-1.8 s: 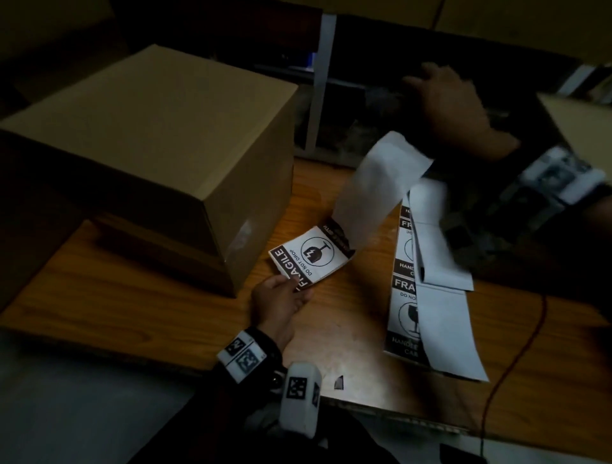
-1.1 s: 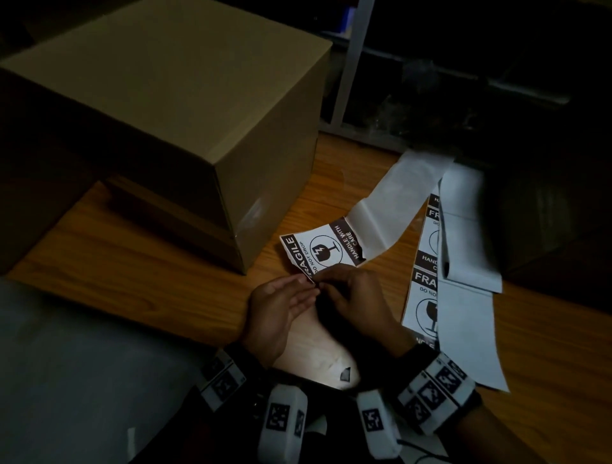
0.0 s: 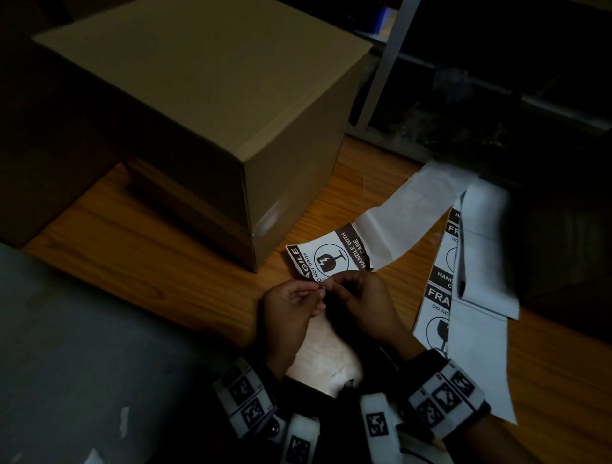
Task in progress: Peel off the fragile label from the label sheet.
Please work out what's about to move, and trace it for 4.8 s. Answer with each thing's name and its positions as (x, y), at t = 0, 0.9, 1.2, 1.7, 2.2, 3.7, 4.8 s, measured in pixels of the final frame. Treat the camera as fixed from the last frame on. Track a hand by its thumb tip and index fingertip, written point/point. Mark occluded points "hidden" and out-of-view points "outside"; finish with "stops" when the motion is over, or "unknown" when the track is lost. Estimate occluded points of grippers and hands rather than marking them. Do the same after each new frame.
fragile label on white backing strip: (361, 244) (369, 240) (370, 240) (370, 231) (386, 221) (419, 213) (392, 235)
left hand: (319, 293)/(320, 289) (319, 284)/(327, 275) (324, 282)/(332, 277) (334, 262)/(346, 256) (337, 240)/(347, 241) (358, 232)/(367, 237) (344, 253)/(352, 261)
right hand: (329, 284)/(322, 289) (332, 280)/(326, 284) (333, 277)/(327, 281) (353, 259)/(338, 261) (365, 238)/(354, 235) (373, 231)/(371, 239) (368, 258)/(361, 261)

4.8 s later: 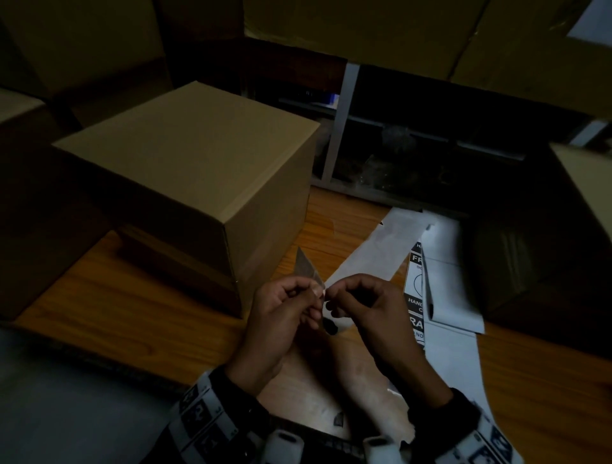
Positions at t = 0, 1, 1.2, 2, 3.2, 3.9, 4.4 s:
fragile label on white backing strip: (352, 268) (340, 297) (343, 292) (339, 280) (341, 295) (364, 287) (361, 302)
left hand: (315, 288)/(322, 293) (273, 318)/(277, 318) (278, 318)/(280, 321) (288, 308)/(294, 306) (304, 299)/(305, 305) (321, 313)/(328, 313) (330, 318)/(337, 321)
right hand: (336, 290)/(328, 292) (332, 348)/(326, 324) (333, 339)/(322, 317) (299, 311)/(296, 303) (312, 306)/(313, 293) (331, 316)/(333, 318) (347, 327)/(339, 324)

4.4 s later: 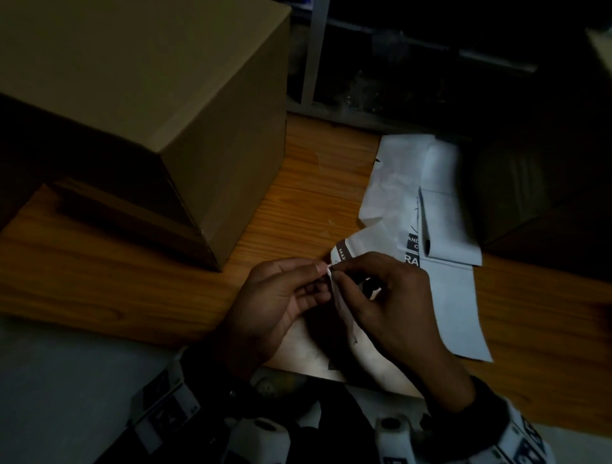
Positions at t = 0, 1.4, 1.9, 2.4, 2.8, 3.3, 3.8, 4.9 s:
fragile label on white backing strip: (356, 245) (354, 250) (360, 260) (354, 250) (353, 246) (349, 240) (357, 225) (344, 225)
left hand: (320, 266)/(328, 269) (313, 280)/(319, 287) (293, 284)/(288, 280) (311, 274)/(314, 269) (320, 300)/(322, 307) (317, 250)/(322, 239) (350, 226)/(348, 240) (335, 219)/(337, 234)
right hand: (340, 275)/(330, 273) (327, 280)/(317, 287) (313, 293)/(302, 292) (345, 268)/(347, 266) (345, 257)/(355, 269) (344, 259)/(333, 255) (347, 250)/(344, 250) (350, 240)/(348, 215)

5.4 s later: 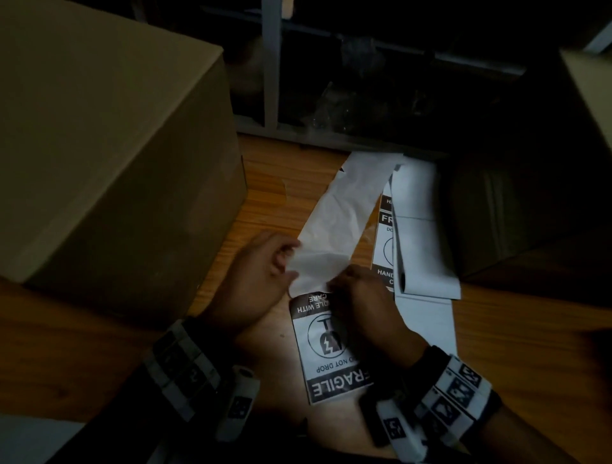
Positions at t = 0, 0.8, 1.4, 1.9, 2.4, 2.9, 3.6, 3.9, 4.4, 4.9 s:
fragile label on white backing strip: (316, 280) (308, 280) (320, 317) (301, 353) (296, 359) (294, 363) (288, 376) (291, 378) (317, 363) (314, 354)
left hand: (298, 278)/(304, 248) (320, 321)/(312, 303) (315, 318)/(318, 300) (302, 323)/(299, 326) (276, 360)/(286, 334) (279, 335)/(285, 330) (303, 342)/(319, 299) (300, 347)/(308, 303) (306, 349)/(299, 310) (303, 324)/(298, 311)
right hand: (334, 298)/(327, 287) (339, 328)/(337, 299) (368, 328)/(374, 329) (318, 309)/(332, 314) (318, 304)/(324, 318) (330, 305)/(332, 321) (322, 310)/(324, 315) (332, 311)/(332, 323) (362, 320)/(355, 330) (317, 291)/(319, 298)

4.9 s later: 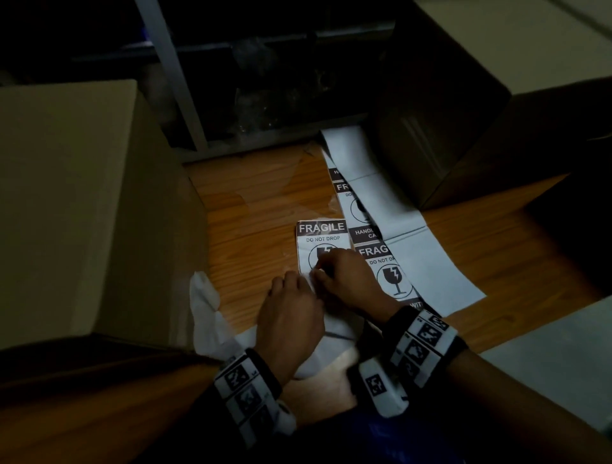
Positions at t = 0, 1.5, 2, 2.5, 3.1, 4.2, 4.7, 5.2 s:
fragile label on white backing strip: (335, 323) (331, 330) (334, 328) (324, 330) (326, 335) (324, 334) (326, 323) (324, 318)
left hand: (315, 304)/(305, 295) (296, 333)/(300, 320) (301, 337)/(306, 326) (301, 277)/(302, 255) (306, 290)/(295, 254) (292, 307)/(294, 293) (288, 325)/(296, 286) (307, 259)/(309, 266)
right hand: (313, 271)/(317, 276) (327, 273)/(322, 279) (300, 273)/(314, 279) (306, 272)/(315, 281) (316, 271)/(319, 282) (316, 266)/(320, 277) (322, 254)/(322, 269) (313, 256)/(310, 261)

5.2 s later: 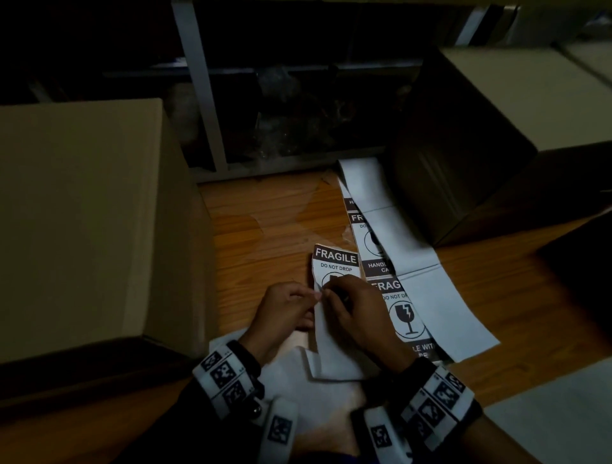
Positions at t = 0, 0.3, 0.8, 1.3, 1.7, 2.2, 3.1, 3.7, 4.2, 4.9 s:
fragile label on white backing strip: (335, 356) (328, 353) (340, 358) (337, 352) (344, 351) (350, 349) (345, 353) (343, 352) stops
left hand: (321, 292)/(322, 299) (315, 291)/(323, 295) (322, 290)/(333, 295) (323, 289)/(329, 296) (326, 272)/(329, 275) (320, 272)/(326, 276) (323, 275)/(332, 282) (323, 255)/(329, 276) (323, 262)/(325, 277) (327, 264)/(335, 275)
right hand: (327, 289)/(323, 294) (330, 285)/(326, 302) (322, 271)/(325, 286) (336, 268)/(341, 289) (336, 271)/(335, 284) (338, 266)/(338, 282) (331, 265)/(330, 277) (340, 265)/(338, 275) (336, 264)/(336, 274) (345, 263)/(338, 270)

